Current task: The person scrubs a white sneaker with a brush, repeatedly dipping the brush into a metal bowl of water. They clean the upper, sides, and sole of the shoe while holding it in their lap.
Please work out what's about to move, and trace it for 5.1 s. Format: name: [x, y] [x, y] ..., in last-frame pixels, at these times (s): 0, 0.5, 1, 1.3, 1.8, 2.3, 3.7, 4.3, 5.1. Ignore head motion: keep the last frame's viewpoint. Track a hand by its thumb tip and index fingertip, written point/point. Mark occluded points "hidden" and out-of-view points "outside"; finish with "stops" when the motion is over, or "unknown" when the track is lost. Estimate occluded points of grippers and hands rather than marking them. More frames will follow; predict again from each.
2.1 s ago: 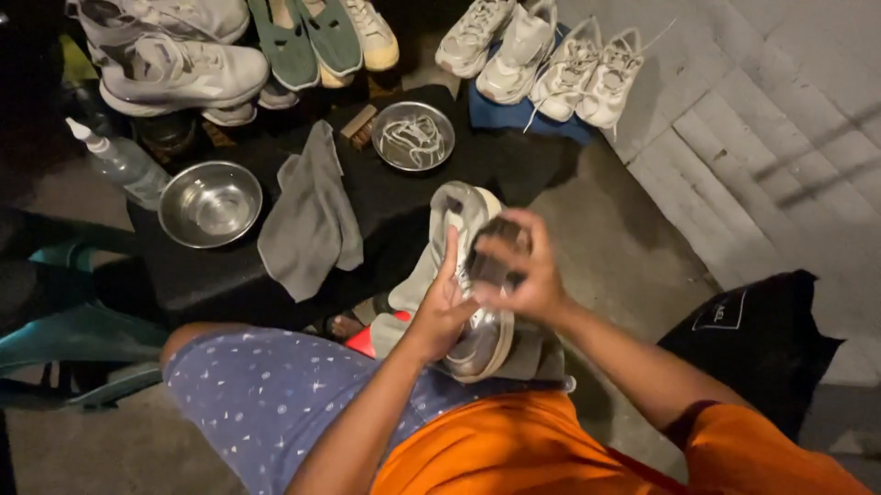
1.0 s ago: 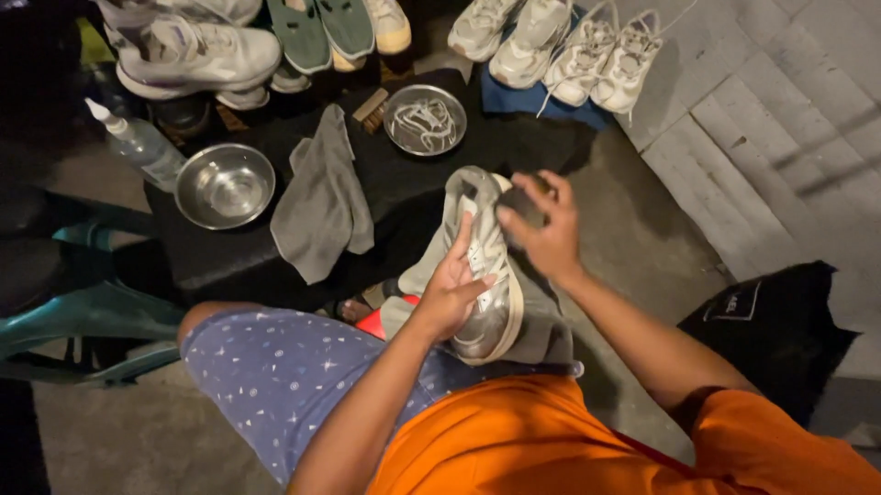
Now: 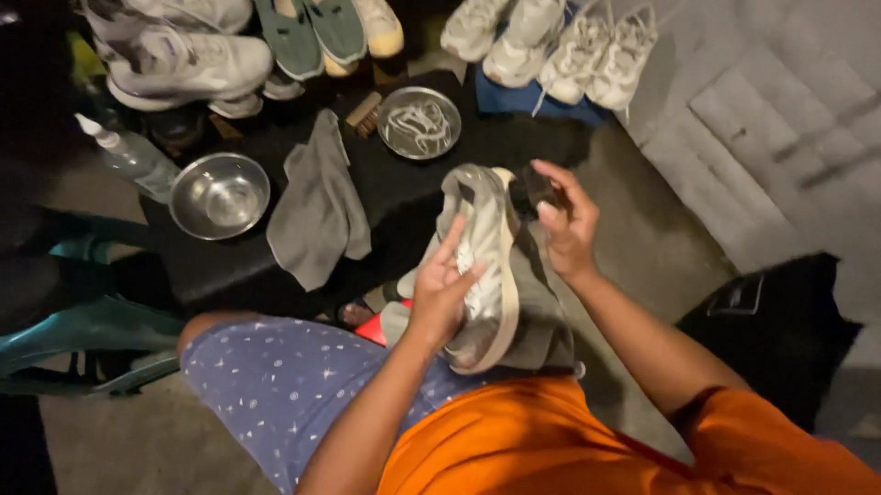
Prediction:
white and gray sneaker: [485, 264] [478, 264] [486, 269] [486, 279] [489, 283] [489, 292] [494, 274] [493, 265] [488, 285]
black scrubbing brush: [534, 193] [542, 188] [512, 199] [511, 233] [505, 239] [498, 252] [533, 203] [542, 179] [507, 237]
left hand: [481, 267]/[457, 223] [459, 243]/[449, 222] [464, 242]/[471, 227] [469, 245]/[479, 235] [473, 242]/[479, 233] [471, 241]/[483, 232] [481, 248]/[489, 236] [474, 244]/[480, 230] [469, 261]/[470, 230]
right hand: [541, 206]/[542, 165] [575, 185]/[543, 159] [488, 233]/[505, 174] [483, 276]/[493, 227] [486, 288]/[499, 235] [478, 300]/[496, 249] [507, 228]/[537, 189] [518, 198]/[545, 167] [480, 274]/[498, 226]

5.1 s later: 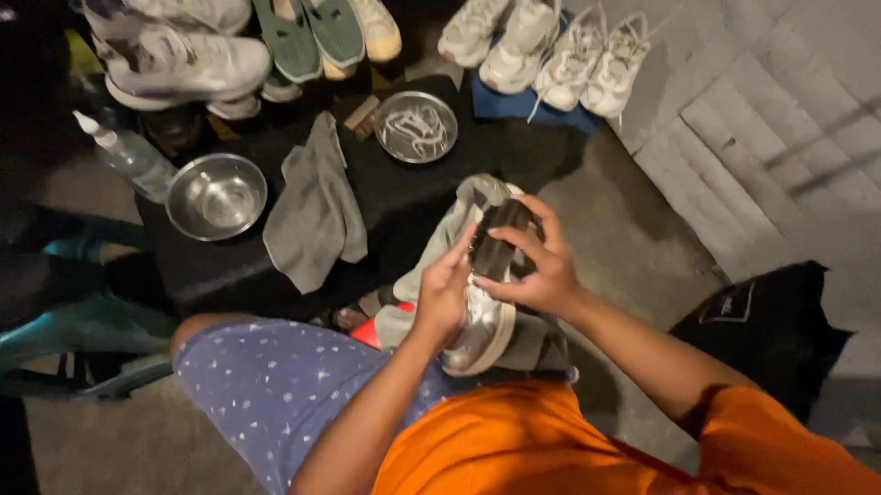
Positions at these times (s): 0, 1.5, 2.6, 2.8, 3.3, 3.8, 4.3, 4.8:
white and gray sneaker: [483, 289] [485, 301] [478, 272] [482, 274] [485, 273] [476, 278] [476, 267] [480, 272]
black scrubbing brush: [502, 241] [498, 256] [536, 194] [540, 197] [538, 199] [497, 247] [500, 273] [511, 243]
left hand: [464, 265]/[465, 234] [469, 256]/[473, 221] [462, 254]/[462, 228] [469, 254]/[469, 226] [467, 256]/[461, 223] [463, 256]/[443, 216] [460, 249]/[446, 214] [461, 248]/[451, 215]
right hand: [475, 277]/[493, 230] [479, 306]/[488, 251] [588, 174]/[527, 178] [598, 177]/[528, 177] [595, 178]/[526, 182] [472, 285]/[489, 223] [473, 316]/[485, 255] [478, 275]/[497, 232]

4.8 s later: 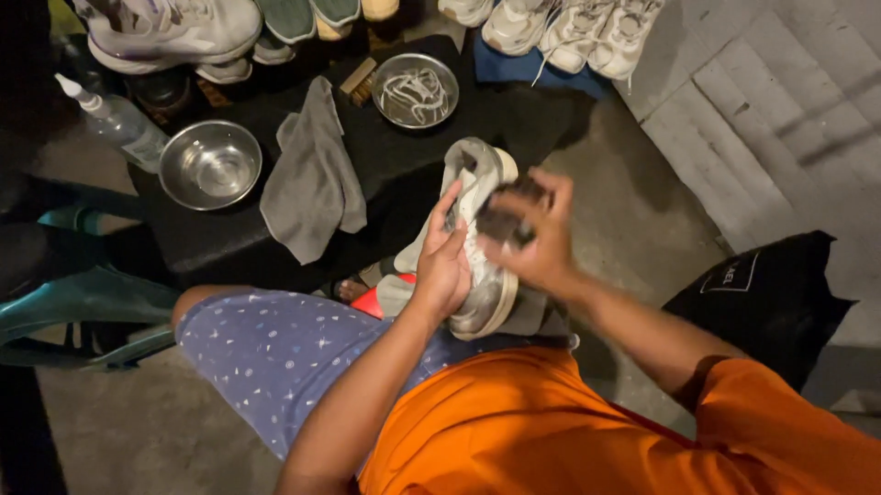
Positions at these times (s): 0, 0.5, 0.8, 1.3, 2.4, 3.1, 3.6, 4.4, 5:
white and gray sneaker: [480, 241] [477, 237] [477, 234] [455, 231] [442, 211] [437, 206] [439, 209] stops
black scrubbing brush: [512, 210] [530, 168] [532, 168] [442, 79] [396, 88] [404, 67] [415, 66] [416, 62] [408, 63]
left hand: [461, 216]/[450, 182] [448, 217]/[444, 189] [473, 225]/[437, 183] [450, 213]/[419, 173] [433, 200]/[414, 170] [424, 192]/[416, 168] [427, 197]/[434, 173] [428, 198]/[438, 178] [439, 206]/[439, 180]
right hand: [478, 243]/[498, 199] [512, 170]/[528, 139] [564, 154]/[530, 148] [438, 86]/[444, 46] [404, 119]/[376, 61] [399, 92]/[386, 40] [404, 48]/[414, 31] [400, 50]/[419, 28] [405, 31]/[415, 44]

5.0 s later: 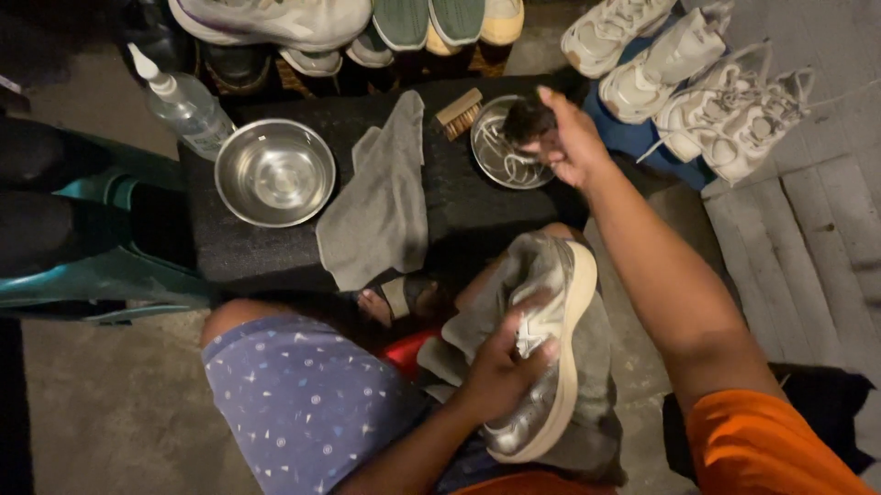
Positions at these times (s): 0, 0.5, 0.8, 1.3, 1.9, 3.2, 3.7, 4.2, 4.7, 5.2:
white and gray sneaker: [545, 344] [552, 363] [553, 361] [556, 357] [553, 349] [550, 353] [551, 345] [553, 353] [548, 345] [554, 354]
black scrubbing brush: [529, 122] [626, 247] [597, 383] [610, 352] [572, 394] [597, 374] [586, 376] [608, 373] [608, 355] [618, 339]
left hand: [553, 343]/[548, 295] [552, 353]/[536, 302] [537, 340]/[526, 288] [538, 334]/[528, 287] [536, 336]/[525, 286] [535, 332]/[529, 286] [535, 328]/[532, 284] [542, 331]/[537, 284] [533, 321]/[530, 278] [534, 330]/[532, 286]
right hand: [542, 92]/[540, 100] [695, 217]/[606, 218] [581, 430]/[587, 343] [565, 372]/[598, 330] [525, 431]/[553, 387] [548, 406]/[577, 357] [537, 416]/[562, 363] [543, 400]/[646, 325] [551, 378]/[590, 329] [574, 361]/[639, 290]

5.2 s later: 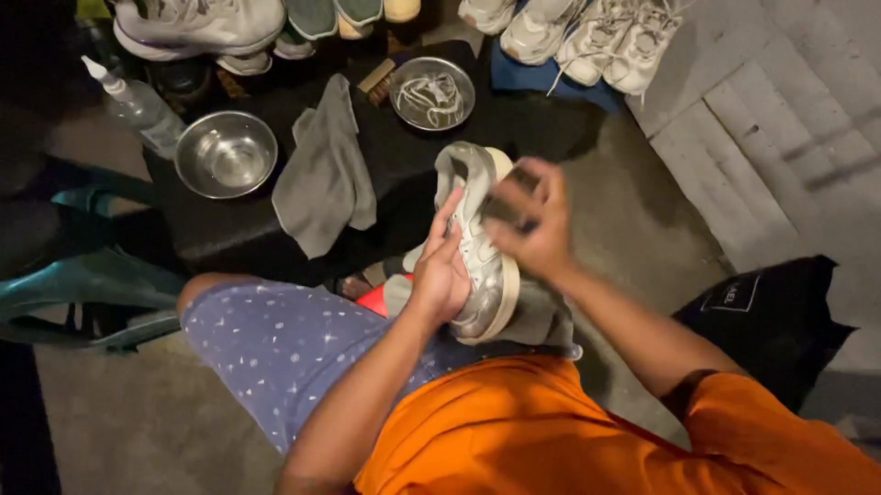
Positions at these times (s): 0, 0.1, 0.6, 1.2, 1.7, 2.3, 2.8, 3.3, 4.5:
black scrubbing brush: [513, 199] [495, 236] [526, 176] [515, 203] [507, 228] [518, 211] [512, 212] [509, 221] [508, 209]
left hand: [455, 222]/[450, 190] [452, 224]/[447, 194] [458, 218]/[447, 198] [456, 215]/[452, 204] [443, 218]/[435, 208] [451, 225]/[447, 216] [456, 219]/[453, 213] stops
right hand: [482, 227]/[520, 155] [472, 281]/[475, 233] [507, 187]/[526, 143] [483, 232]/[499, 187] [480, 264]/[485, 210] [490, 241]/[505, 193] [486, 240]/[505, 184] [482, 255]/[495, 204] [477, 241]/[494, 189]

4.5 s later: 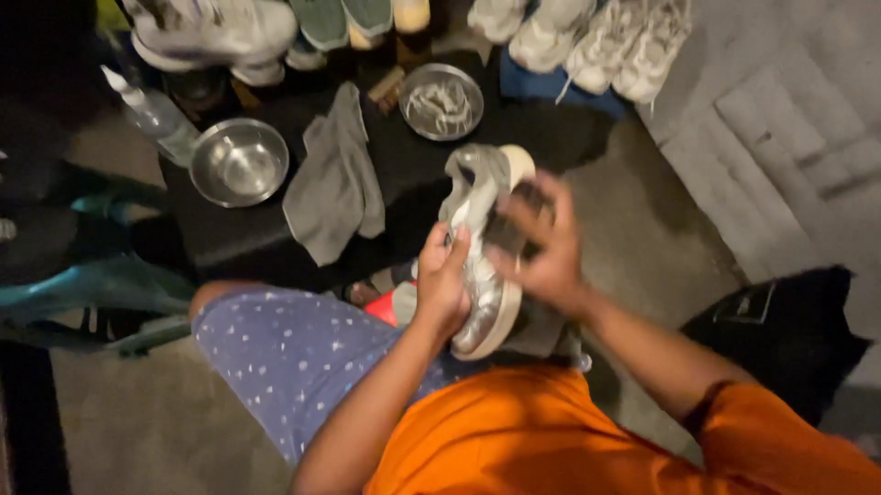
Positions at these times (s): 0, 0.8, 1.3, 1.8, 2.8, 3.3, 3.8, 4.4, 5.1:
black scrubbing brush: [515, 221] [536, 180] [522, 187] [521, 188] [513, 226] [498, 252] [493, 250] [546, 185] [527, 180]
right hand: [484, 253]/[501, 202] [522, 188]/[540, 149] [489, 212]/[505, 170] [486, 214]/[506, 171] [482, 254]/[493, 209] [470, 295]/[475, 246] [461, 290]/[473, 235] [578, 198]/[558, 149] [542, 174]/[532, 151]

